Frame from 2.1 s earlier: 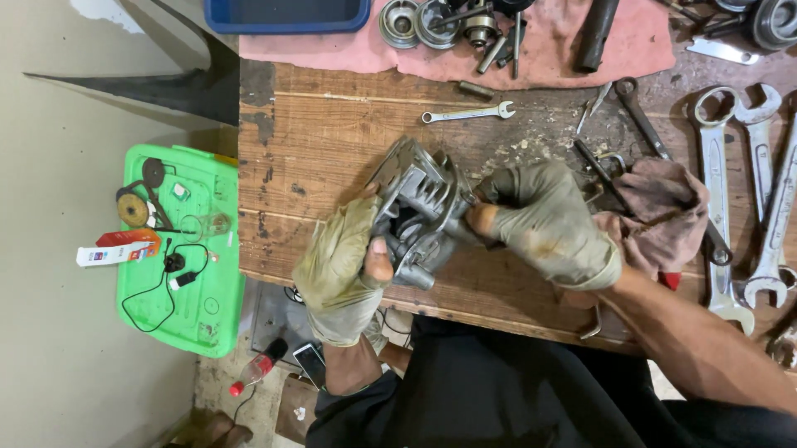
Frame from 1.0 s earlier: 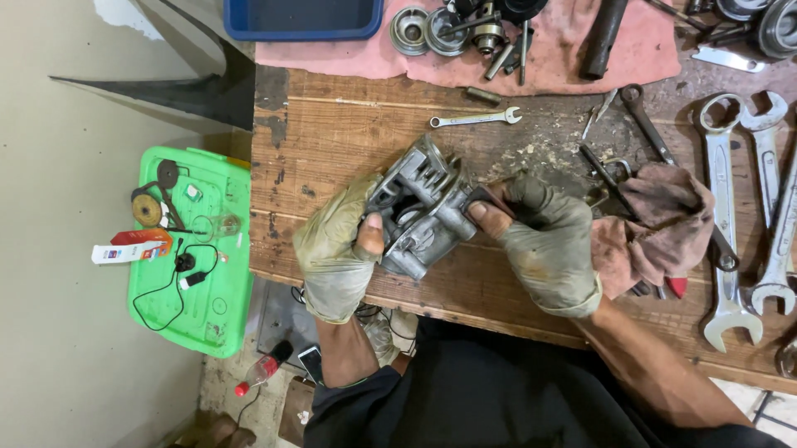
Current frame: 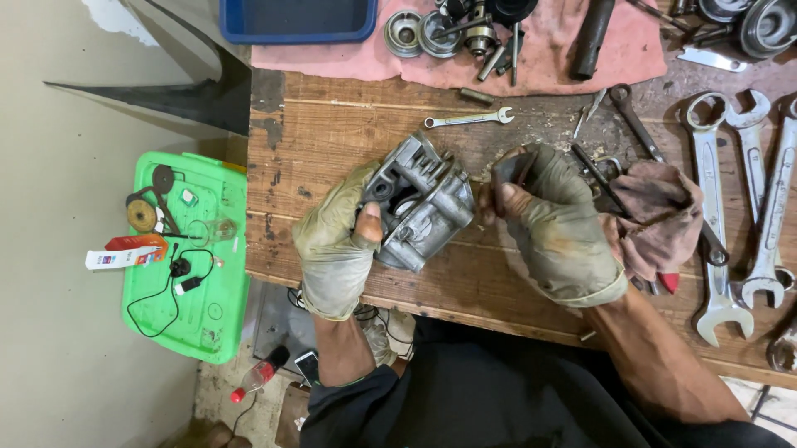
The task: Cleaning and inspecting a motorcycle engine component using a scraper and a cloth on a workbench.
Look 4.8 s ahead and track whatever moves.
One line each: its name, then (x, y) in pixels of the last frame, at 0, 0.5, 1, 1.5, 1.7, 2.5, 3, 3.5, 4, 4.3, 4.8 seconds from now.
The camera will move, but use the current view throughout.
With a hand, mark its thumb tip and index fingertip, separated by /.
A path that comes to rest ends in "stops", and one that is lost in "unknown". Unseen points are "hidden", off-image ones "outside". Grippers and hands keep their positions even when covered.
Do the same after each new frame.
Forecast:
folded dark sandpaper piece: (513, 174) (481, 168) (479, 169) (474, 167) (474, 171) (479, 186) (471, 178) (476, 188) (472, 177) (478, 195) (480, 196)
right hand: (487, 175)/(489, 173) (451, 189)/(465, 190) (466, 190)/(472, 192) (461, 176)/(460, 187) (454, 188)/(459, 189) (465, 192)/(464, 199) (455, 192)/(467, 196) (465, 195)/(468, 202) (468, 189)/(467, 205) (473, 207)/(470, 204) (472, 207)/(472, 208)

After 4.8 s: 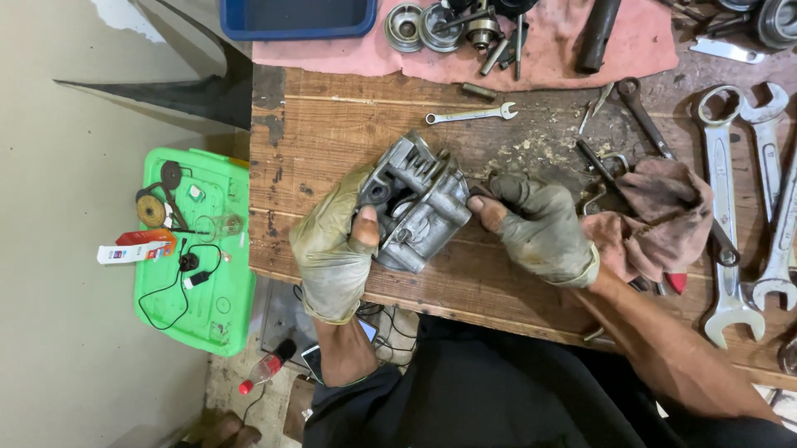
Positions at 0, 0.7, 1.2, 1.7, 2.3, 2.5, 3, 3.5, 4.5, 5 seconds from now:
folded dark sandpaper piece: (482, 193) (477, 182) (472, 178) (492, 184) (459, 169) (465, 195) (450, 183) (450, 186) (474, 196) (466, 194)
right hand: (473, 203)/(474, 205) (458, 182)/(459, 196) (459, 186)/(462, 195) (487, 162)/(482, 156) (442, 199)/(441, 154) (444, 219)/(441, 157) (430, 205)/(445, 176) (427, 204)/(442, 170) (457, 222)/(450, 163) (443, 222)/(446, 169)

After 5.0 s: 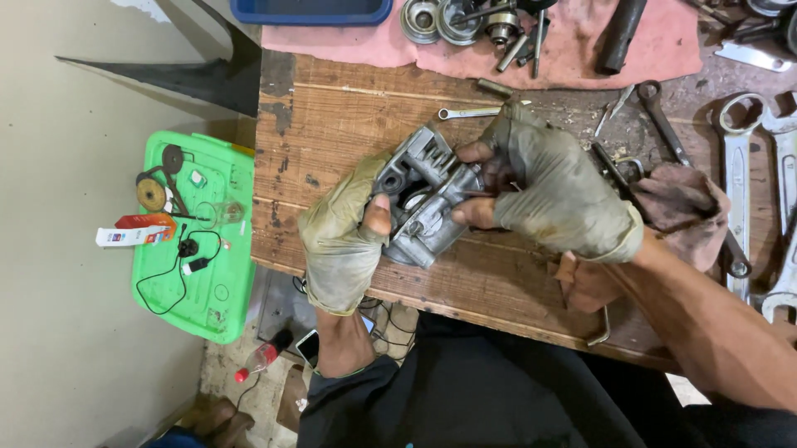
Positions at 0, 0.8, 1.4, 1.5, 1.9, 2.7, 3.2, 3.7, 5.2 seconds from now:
folded dark sandpaper piece: (479, 194) (477, 209) (483, 214) (478, 210) (517, 219) (527, 226) hidden hidden hidden
dirty pink rag: (680, 218) (680, 218) (680, 218) (680, 218) (680, 218) (680, 218) (681, 218) (499, 195) (497, 197)
right hand: (454, 221)/(461, 167) (456, 203)/(454, 161) (455, 197)/(460, 163) (453, 186)/(464, 159) (485, 189)/(491, 127) (505, 202)/(517, 198) (584, 236)/(597, 242) (475, 181)/(504, 153) (480, 177)/(490, 159)

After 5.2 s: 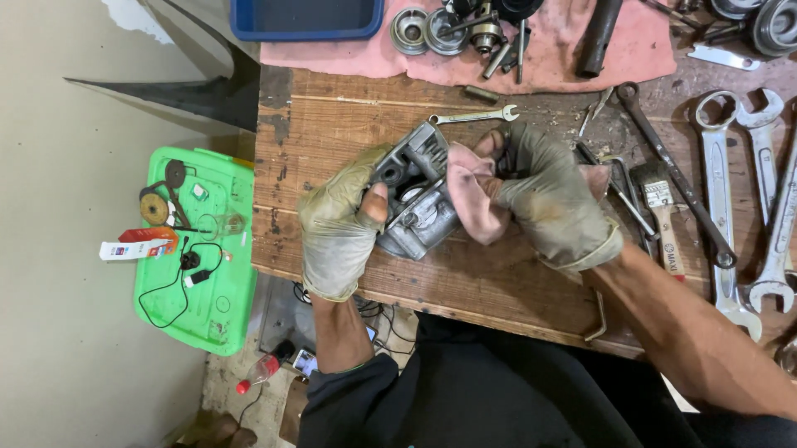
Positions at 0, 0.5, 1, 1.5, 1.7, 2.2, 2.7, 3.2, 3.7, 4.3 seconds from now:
folded dark sandpaper piece: hidden hidden hidden hidden hidden hidden hidden (458, 232) (463, 233) (467, 246)
dirty pink rag: (481, 190) (490, 186) (470, 210) (521, 219) (538, 208) stops
left hand: (383, 180)/(386, 155) (384, 187)/(386, 154) (383, 190)/(388, 156) (381, 191)/(386, 154) (381, 191)/(380, 157) (379, 195)/(378, 167) (374, 205)/(369, 175) stops
right hand: (466, 174)/(475, 157) (479, 165)/(484, 179) (468, 204)/(461, 181) (539, 223)/(529, 194) (606, 212)/(594, 105) (494, 214)/(497, 184) (455, 214)/(461, 217) (471, 246)/(468, 216) (468, 247)/(459, 213) (487, 234)/(476, 227)

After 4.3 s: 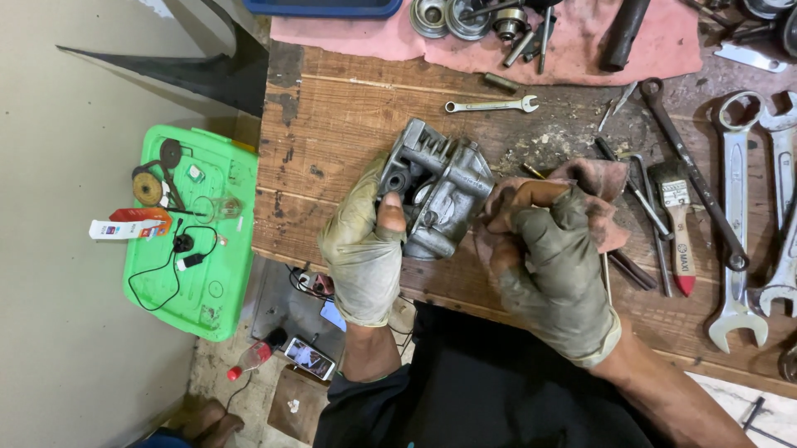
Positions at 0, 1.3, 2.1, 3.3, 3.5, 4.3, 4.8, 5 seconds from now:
folded dark sandpaper piece: (486, 239) hidden hidden (534, 236) (529, 260) (533, 283) (530, 286) (524, 224)
left hand: (391, 191)/(388, 162) (388, 195)/(384, 167) (388, 194)/(383, 167) (382, 307)/(343, 251) (501, 329)/(480, 263) (508, 299)/(497, 283) (486, 297)/(473, 273) (428, 277)/(403, 251)
right hand: (507, 227)/(497, 219) (486, 226)/(466, 207) (482, 226)/(462, 207) (530, 251)/(546, 242) (531, 282)/(549, 268) (538, 306)/(530, 289) (505, 315)/(489, 284) (536, 228)/(525, 222)

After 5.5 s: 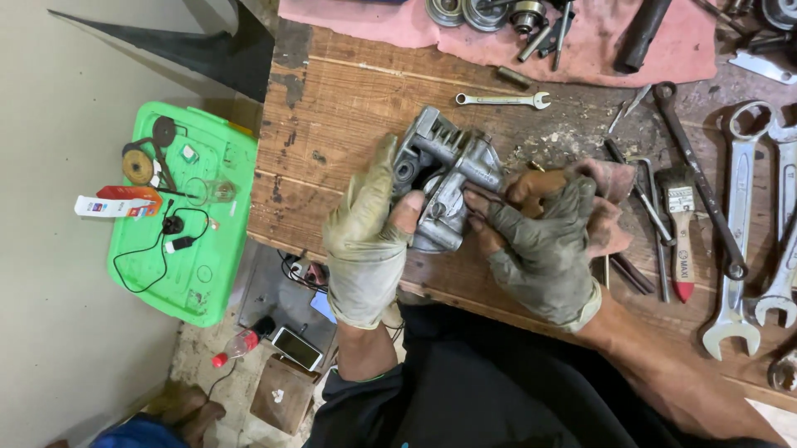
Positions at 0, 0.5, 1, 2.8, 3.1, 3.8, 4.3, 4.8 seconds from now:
folded dark sandpaper piece: (483, 195) (479, 195) (474, 218) hidden (461, 218) (454, 228) (461, 224) (476, 196)
left hand: (418, 194)/(391, 148) (394, 194)/(400, 148) (413, 182)/(412, 159) (411, 193)/(391, 152) (404, 191)/(391, 157) (403, 193)/(396, 154) (409, 191)/(402, 156) (405, 201)/(402, 153)
right hand: (479, 219)/(472, 191) (475, 219)/(470, 197) (472, 239)/(462, 207) (538, 86)/(538, 51) (481, 242)/(455, 224) (472, 240)/(456, 222) (478, 238)/(463, 228) (490, 240)/(466, 211)

